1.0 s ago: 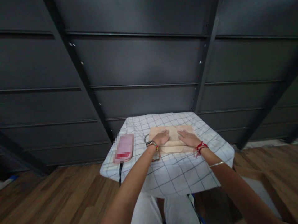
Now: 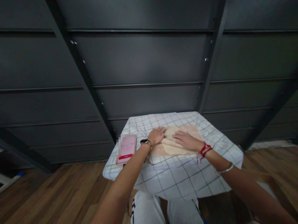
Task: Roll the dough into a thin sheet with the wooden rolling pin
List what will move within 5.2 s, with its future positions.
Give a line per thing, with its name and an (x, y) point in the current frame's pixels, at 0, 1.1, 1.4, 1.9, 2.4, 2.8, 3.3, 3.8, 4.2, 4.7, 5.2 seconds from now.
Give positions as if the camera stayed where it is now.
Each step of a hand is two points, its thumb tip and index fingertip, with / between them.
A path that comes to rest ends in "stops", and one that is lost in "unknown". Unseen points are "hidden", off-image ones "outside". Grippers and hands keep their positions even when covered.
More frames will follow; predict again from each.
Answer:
right hand: (173, 142)/(172, 139) (174, 146)/(172, 140) (173, 149)/(170, 143) (172, 153)/(169, 145) (172, 151)/(169, 145) (174, 146)/(172, 141) (172, 152)/(169, 144) (172, 155)/(169, 145) (173, 151)/(170, 145) (174, 148)/(172, 144) (174, 152)/(171, 145)

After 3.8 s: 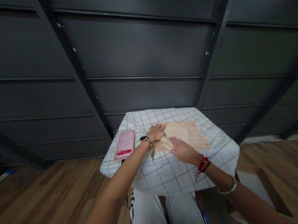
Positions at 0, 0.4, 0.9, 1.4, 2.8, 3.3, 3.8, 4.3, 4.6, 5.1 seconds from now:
right hand: (171, 150)/(168, 140) (172, 146)/(169, 140) (173, 143)/(171, 139) (174, 147)/(170, 140) (175, 147)/(172, 141) (176, 148)/(171, 142) (176, 151)/(172, 143) (177, 151)/(172, 144) (180, 150)/(173, 143) (181, 152)/(174, 146)

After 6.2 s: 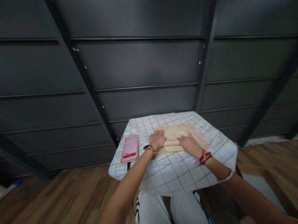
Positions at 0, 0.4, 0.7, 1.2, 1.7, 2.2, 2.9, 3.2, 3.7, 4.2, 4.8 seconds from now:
wooden rolling pin: (170, 143) (170, 145) (171, 143) (171, 141) (164, 137) (164, 136) (163, 135) (165, 136) stops
left hand: (163, 138)/(163, 132) (164, 139)/(164, 133) (163, 137)/(162, 131) (162, 133)/(161, 127) (157, 131)/(155, 126) (157, 129)/(155, 127) (154, 132)/(151, 126) (158, 135)/(156, 131) (158, 134)/(153, 131) (159, 134)/(155, 131) (161, 135)/(156, 131)
right hand: (179, 144)/(178, 144) (179, 148)/(175, 145) (180, 143)/(176, 143) (180, 137)/(178, 139) (166, 133)/(164, 130) (163, 127)/(162, 125) (161, 127)/(158, 125) (163, 130)/(160, 128) (163, 130)/(158, 127) (163, 130)/(157, 126) (162, 132)/(160, 128)

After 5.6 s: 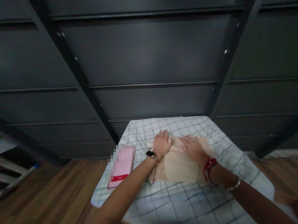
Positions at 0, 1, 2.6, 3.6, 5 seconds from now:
wooden rolling pin: (176, 142) (175, 149) (190, 143) stops
left hand: (170, 138)/(167, 131) (169, 142)/(169, 140) (185, 130)/(185, 123) (184, 131)/(186, 126) unknown
right hand: (181, 145)/(180, 139) (179, 153)/(179, 150) (196, 142)/(194, 140) (195, 144)/(192, 143) (191, 146)/(189, 139)

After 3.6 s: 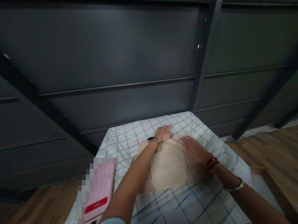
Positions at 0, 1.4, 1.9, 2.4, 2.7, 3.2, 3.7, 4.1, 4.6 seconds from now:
wooden rolling pin: (175, 142) (175, 142) (176, 140) (171, 148) (168, 152) (175, 144) (176, 142) (169, 148) (163, 152)
right hand: (182, 144)/(178, 143) (178, 146)/(175, 139) (179, 140)/(176, 139) (175, 157)/(174, 150) (175, 164)/(172, 154) unknown

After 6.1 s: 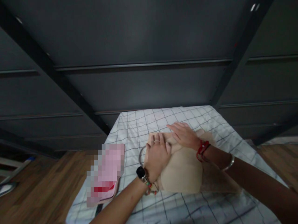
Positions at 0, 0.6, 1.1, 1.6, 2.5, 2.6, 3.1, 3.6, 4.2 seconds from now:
wooden rolling pin: (176, 148) (173, 142) (172, 140) (172, 140) (177, 148) (176, 147) (169, 142) (169, 141) (176, 149)
left hand: (167, 144)/(163, 135) (162, 138)/(160, 135) (160, 134)/(158, 133) (160, 135)/(157, 134) (164, 151)/(159, 140) (163, 149)/(158, 137) (156, 136)/(151, 129) (155, 137)/(154, 135) (176, 155)/(164, 140)
right hand: (173, 133)/(167, 127) (168, 125)/(165, 119) (167, 120)/(165, 116) (167, 121)/(166, 119) (182, 135)/(181, 134) (181, 136)/(178, 132) (171, 129)/(168, 125) unknown

